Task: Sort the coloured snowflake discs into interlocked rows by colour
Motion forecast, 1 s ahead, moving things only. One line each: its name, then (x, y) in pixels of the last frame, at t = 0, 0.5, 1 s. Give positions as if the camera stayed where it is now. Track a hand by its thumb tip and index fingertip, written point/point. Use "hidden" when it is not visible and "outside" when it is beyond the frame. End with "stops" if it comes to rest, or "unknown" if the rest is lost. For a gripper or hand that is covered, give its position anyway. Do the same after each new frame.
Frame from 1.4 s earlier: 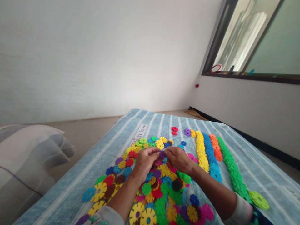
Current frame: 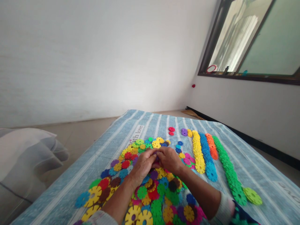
right hand: (159, 153)/(155, 158) (158, 153)/(156, 156) (164, 151)/(163, 152)

